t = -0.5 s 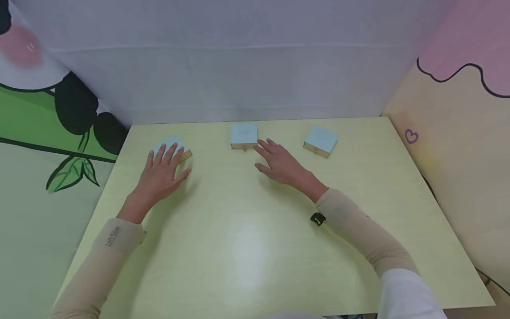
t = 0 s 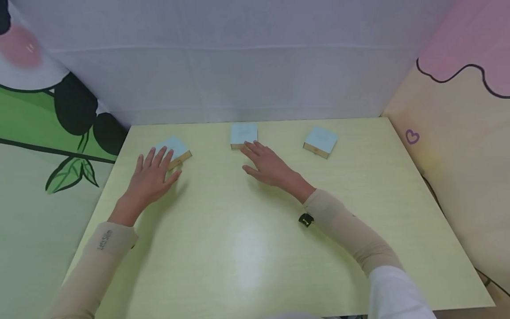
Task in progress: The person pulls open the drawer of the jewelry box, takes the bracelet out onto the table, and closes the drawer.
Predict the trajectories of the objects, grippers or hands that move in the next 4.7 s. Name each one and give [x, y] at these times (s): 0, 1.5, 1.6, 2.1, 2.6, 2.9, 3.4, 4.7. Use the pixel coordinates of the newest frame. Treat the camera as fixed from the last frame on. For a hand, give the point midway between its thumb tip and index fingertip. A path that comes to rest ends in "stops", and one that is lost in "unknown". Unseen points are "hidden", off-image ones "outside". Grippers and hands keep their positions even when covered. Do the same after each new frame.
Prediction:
left hand: [170, 161] [164, 151] [165, 152] [164, 157] [165, 152] [168, 149] [173, 153] [169, 159]
right hand: [236, 158] [191, 166] stops

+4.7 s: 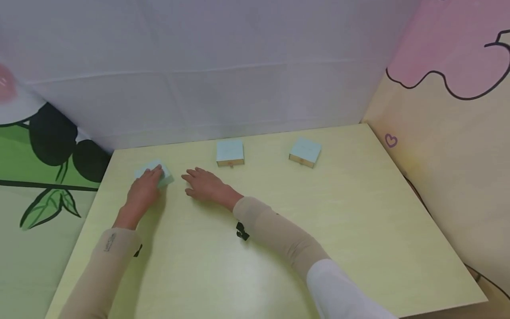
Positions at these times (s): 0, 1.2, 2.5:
right hand: [179, 182] [184, 182] [191, 178]

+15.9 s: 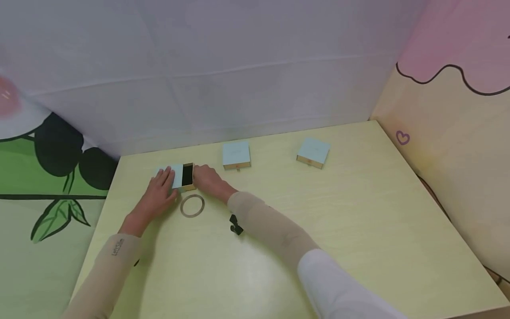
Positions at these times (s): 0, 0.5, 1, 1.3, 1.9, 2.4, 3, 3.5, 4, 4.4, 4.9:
light blue jewelry box: hidden [171, 179] [171, 179] [171, 179] [171, 177] [171, 177] [178, 176] [183, 176] [183, 178] [179, 175] [177, 174]
bangle bracelet: [192, 206] [192, 206] [192, 206] [192, 206] [192, 206] [192, 206] [192, 206] [192, 206] [192, 206] [182, 199] [180, 198]
right hand: [191, 179] [188, 178] [182, 178] [176, 179] [180, 177] [199, 175] [217, 175] stops

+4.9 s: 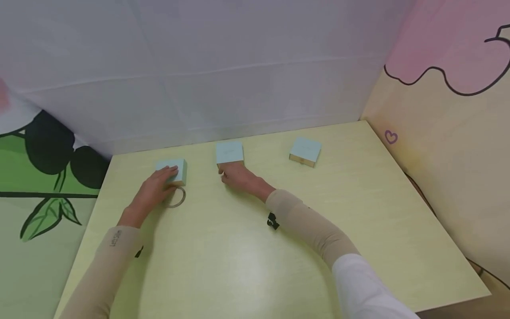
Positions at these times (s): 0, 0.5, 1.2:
left hand: [170, 179] [169, 179] [191, 173]
right hand: [215, 174] [215, 174] [230, 169]

